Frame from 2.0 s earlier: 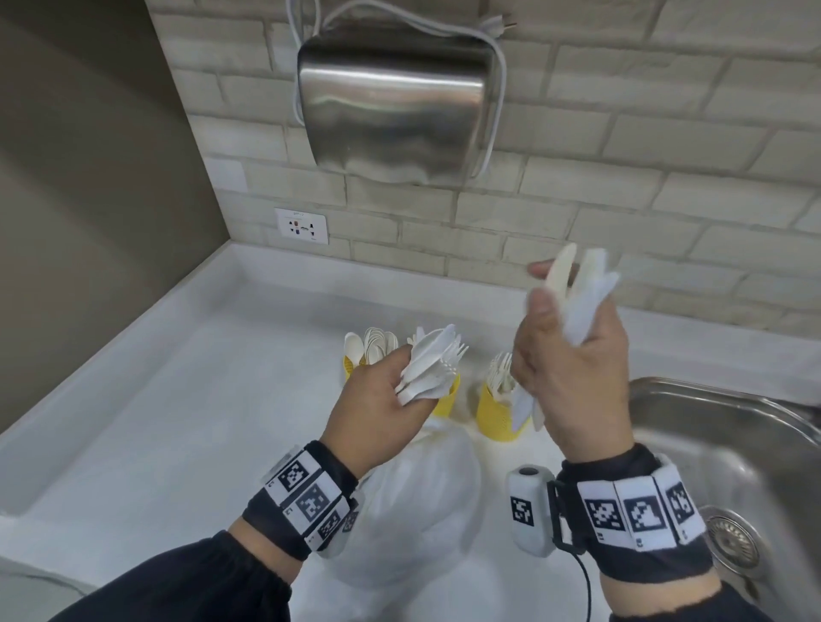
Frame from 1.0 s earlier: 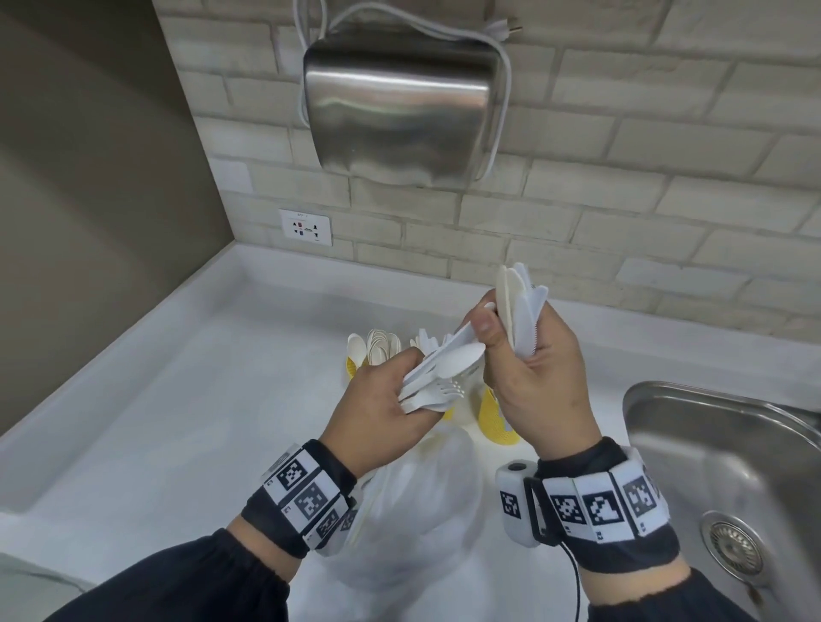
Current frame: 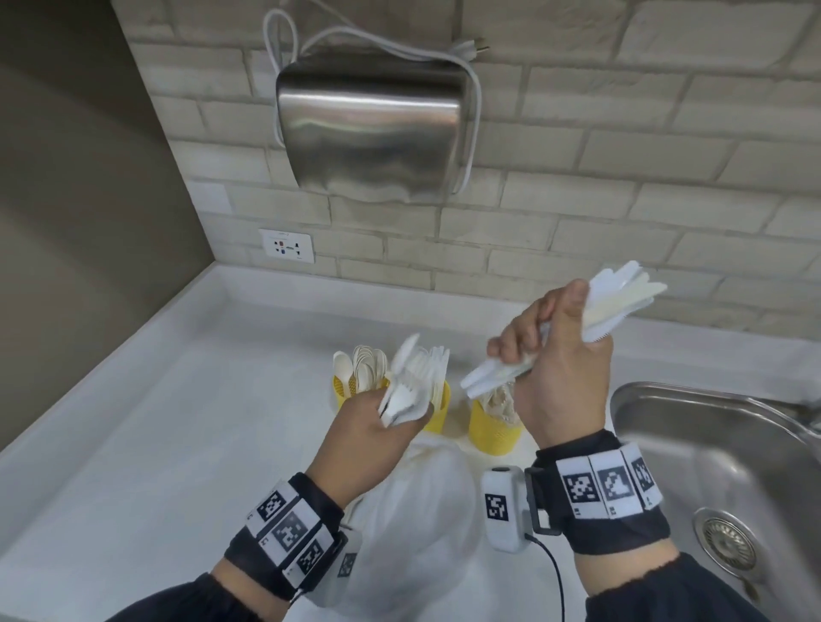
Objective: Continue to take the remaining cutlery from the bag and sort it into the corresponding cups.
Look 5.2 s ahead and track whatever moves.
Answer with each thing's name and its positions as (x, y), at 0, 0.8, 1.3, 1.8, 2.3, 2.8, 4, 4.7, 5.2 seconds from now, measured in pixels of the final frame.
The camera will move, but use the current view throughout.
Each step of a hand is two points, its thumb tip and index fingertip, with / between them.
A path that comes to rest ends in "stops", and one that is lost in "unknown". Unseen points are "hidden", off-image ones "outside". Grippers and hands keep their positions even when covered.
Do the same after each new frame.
bunch of white plastic knives: (571, 327) (502, 370) (491, 394) (477, 342) (421, 365) hidden hidden hidden hidden
bunch of white plastic cutlery: (405, 391) (396, 386) (407, 409) (352, 398) (364, 393) (357, 389) (374, 391) (386, 387) (384, 381)
bunch of white plastic forks: hidden hidden hidden hidden hidden hidden (495, 331) (425, 366) (463, 358)
left hand: (426, 407)/(399, 437) (434, 394)/(444, 397) (438, 428)/(446, 429) (384, 396)/(380, 418) (399, 411)/(371, 426) (394, 409)/(375, 422) (420, 404)/(378, 426) (423, 405)/(423, 386) (419, 408)/(409, 408)
right hand: (572, 279)/(545, 324) (453, 347)/(472, 399) (476, 358)/(460, 405) (465, 321)/(451, 345) (406, 370)/(425, 381) (402, 368)/(411, 334) (497, 317)/(478, 314) (404, 364)/(413, 368) (423, 355)/(431, 353)

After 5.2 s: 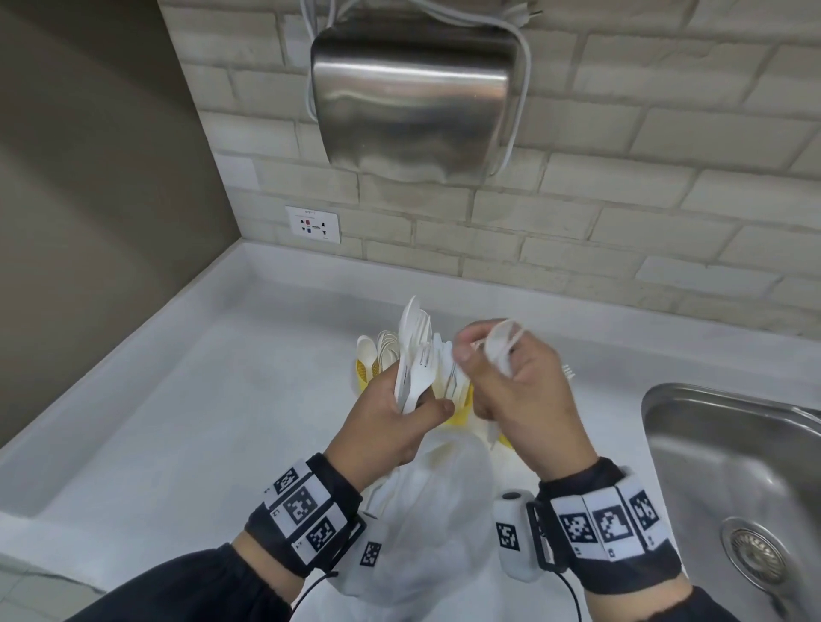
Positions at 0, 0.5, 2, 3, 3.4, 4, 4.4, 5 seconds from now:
bunch of white plastic cutlery: (413, 372) (423, 373) (399, 364) (467, 383) (463, 385) (457, 387) (448, 383) (437, 391)
bunch of white plastic forks: (500, 353) (483, 351) (631, 310) (615, 353) (591, 352) (561, 379) hidden hidden
left hand: (449, 401)/(440, 402) (450, 388)/(449, 382) (397, 365)/(410, 396) (497, 403)/(452, 419) (493, 409)/(445, 423) (486, 410)/(439, 422) (482, 405)/(434, 420) (449, 418)/(462, 438)
right hand: (457, 347)/(466, 345) (454, 337)/(458, 340) (607, 283)/(602, 314) (596, 320)/(593, 349) (565, 333)/(573, 339) (547, 359)/(592, 325) (526, 366)/(537, 340) (424, 392)/(426, 370)

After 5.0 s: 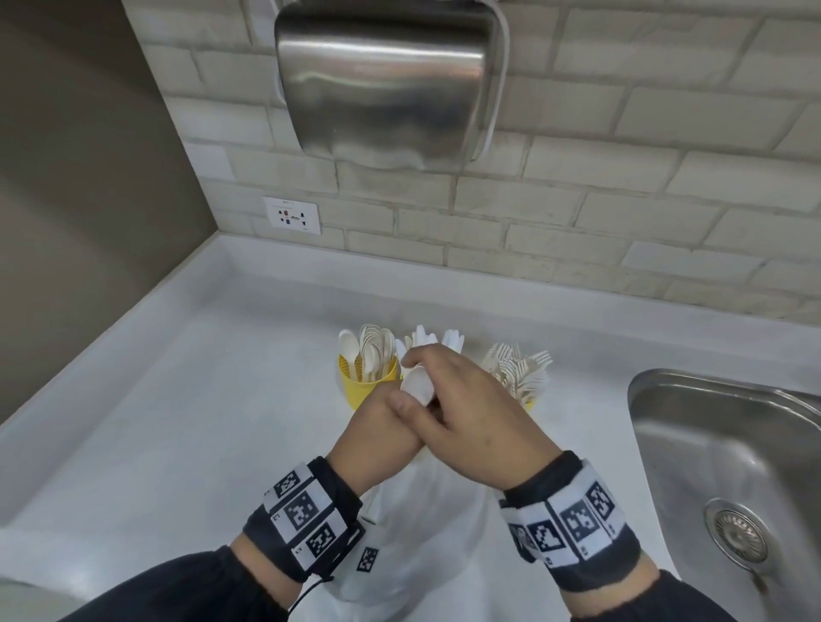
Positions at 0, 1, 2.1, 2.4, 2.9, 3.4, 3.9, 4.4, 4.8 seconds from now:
bunch of white plastic cutlery: (416, 387) (361, 346) hidden hidden hidden hidden hidden hidden hidden
white plastic bag: (421, 532) (421, 532) (421, 532) (382, 532) (378, 540) (379, 538) (384, 541) (378, 540) (375, 543)
left hand: (430, 414)/(442, 436) (350, 380)/(346, 387) (368, 523)/(369, 516) (349, 546)/(349, 530) (362, 527)/(327, 498) (366, 525)/(336, 486) (345, 521)/(334, 475) (354, 517)/(353, 512) (394, 498)/(388, 487)
right hand: (402, 389)/(405, 365) (375, 302)/(378, 309) (395, 481)/(379, 487) (398, 526)/(365, 516) (403, 528)/(387, 513) (416, 524)/(376, 502) (414, 510)/(380, 477) (399, 478)/(382, 461) (380, 453)/(366, 435)

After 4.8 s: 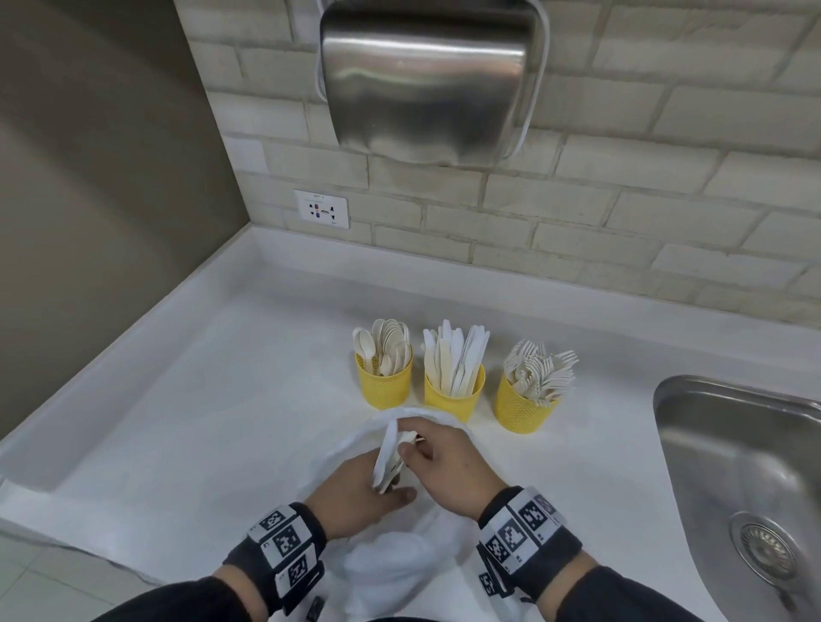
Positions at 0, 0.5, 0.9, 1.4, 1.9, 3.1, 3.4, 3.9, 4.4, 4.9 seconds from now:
white plastic bag: (398, 528) (407, 511) (406, 529) stops
bunch of white plastic cutlery: (390, 459) (355, 365) (399, 342) (419, 341) (408, 344) (436, 362) (429, 365) (432, 354) (430, 360) (416, 354)
pair of white plastic knives: hidden hidden hidden hidden hidden (483, 322) (657, 284) (547, 319) (595, 310) (600, 325)
left hand: (417, 487)/(411, 475) (400, 368)/(381, 382) (443, 343)/(437, 343) (470, 342)/(462, 325) (464, 357)/(436, 380) (455, 378)/(442, 391) (440, 376)/(426, 381) (432, 366)/(422, 354) (457, 378)/(448, 390) (455, 355)/(432, 393)
right hand: (404, 442)/(391, 424) (397, 535)/(397, 512) (436, 378)/(401, 373) (456, 356)/(408, 368) (455, 359)/(419, 386) (494, 286)/(469, 313) (713, 240)/(662, 261) (507, 316)/(507, 327) (605, 283)/(591, 301) (607, 290)/(607, 283)

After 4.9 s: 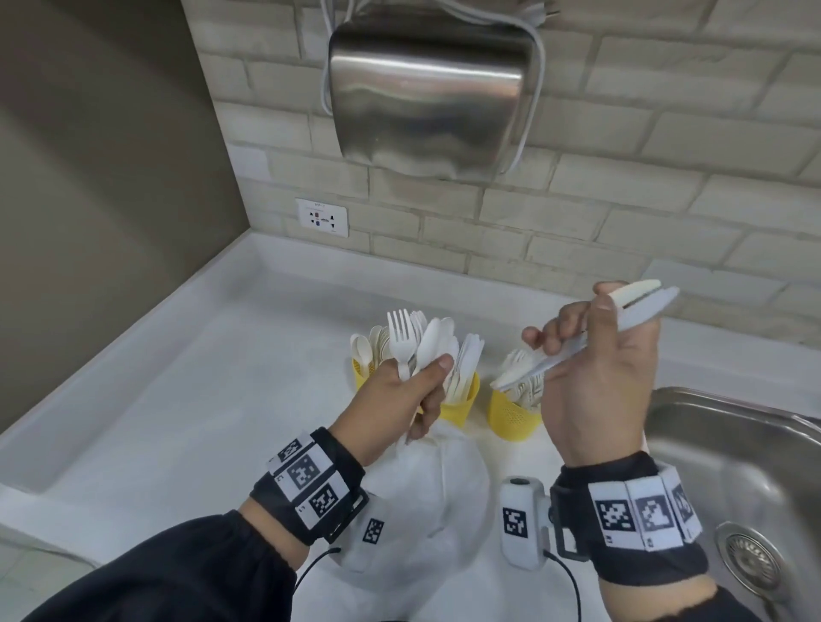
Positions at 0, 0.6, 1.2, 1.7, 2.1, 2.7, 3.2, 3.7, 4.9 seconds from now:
bunch of white plastic cutlery: (414, 359) (391, 370) (390, 363) (392, 361) (394, 360) (402, 358) (404, 358) (410, 370) (334, 370)
pair of white plastic knives: (590, 333) (469, 364) (469, 342) (444, 348) hidden hidden hidden hidden hidden
pair of white plastic spoons: hidden hidden hidden hidden hidden (503, 322) (451, 353) (468, 347) (375, 348)
left hand: (452, 361)/(428, 397) (427, 378)/(430, 397) (426, 361)/(402, 399) (434, 365)/(402, 406) (434, 371)/(409, 408) (434, 362)/(424, 372) (433, 367)/(420, 353) (442, 369)/(440, 378) (371, 375)/(337, 392)
right hand: (597, 301)/(597, 294) (470, 333)/(460, 351) (455, 333)/(459, 342) (449, 351)/(453, 350) (457, 332)/(436, 332) (542, 292)/(554, 300) (425, 349)/(425, 352) (476, 307)/(453, 322) (386, 325)/(377, 325)

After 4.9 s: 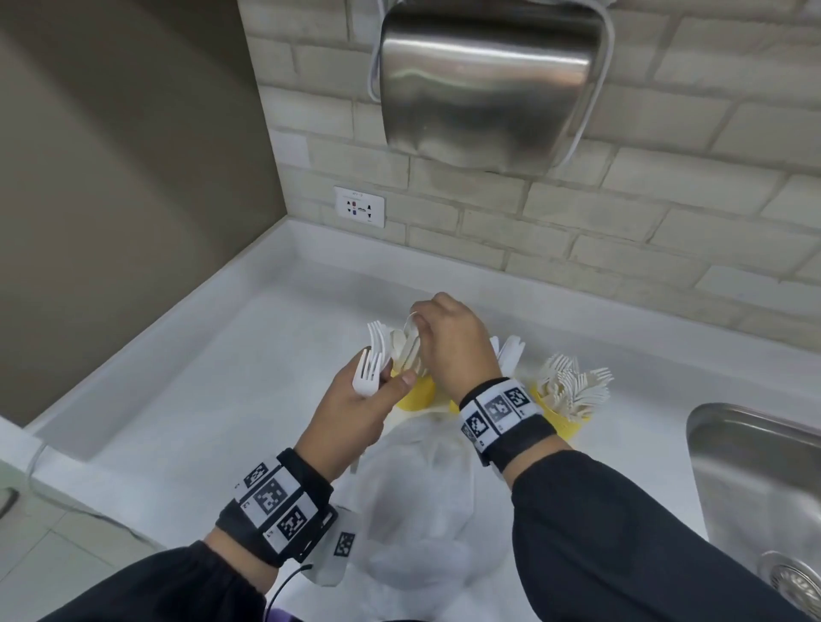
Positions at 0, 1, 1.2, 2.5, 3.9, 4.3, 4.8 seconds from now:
bunch of white plastic cutlery: (372, 365) (414, 360) (426, 366) (717, 308) (597, 347) hidden hidden
left hand: (409, 373)/(375, 388) (446, 357)/(441, 373) (468, 369)/(457, 389) (534, 413)/(539, 397) (549, 420)/(536, 428) stops
right hand: (424, 321)/(414, 321) (449, 324)/(449, 365) (447, 329)/(452, 378) (724, 289)/(708, 287) (605, 332)/(596, 335) (565, 349)/(563, 328) (550, 370)/(560, 343)

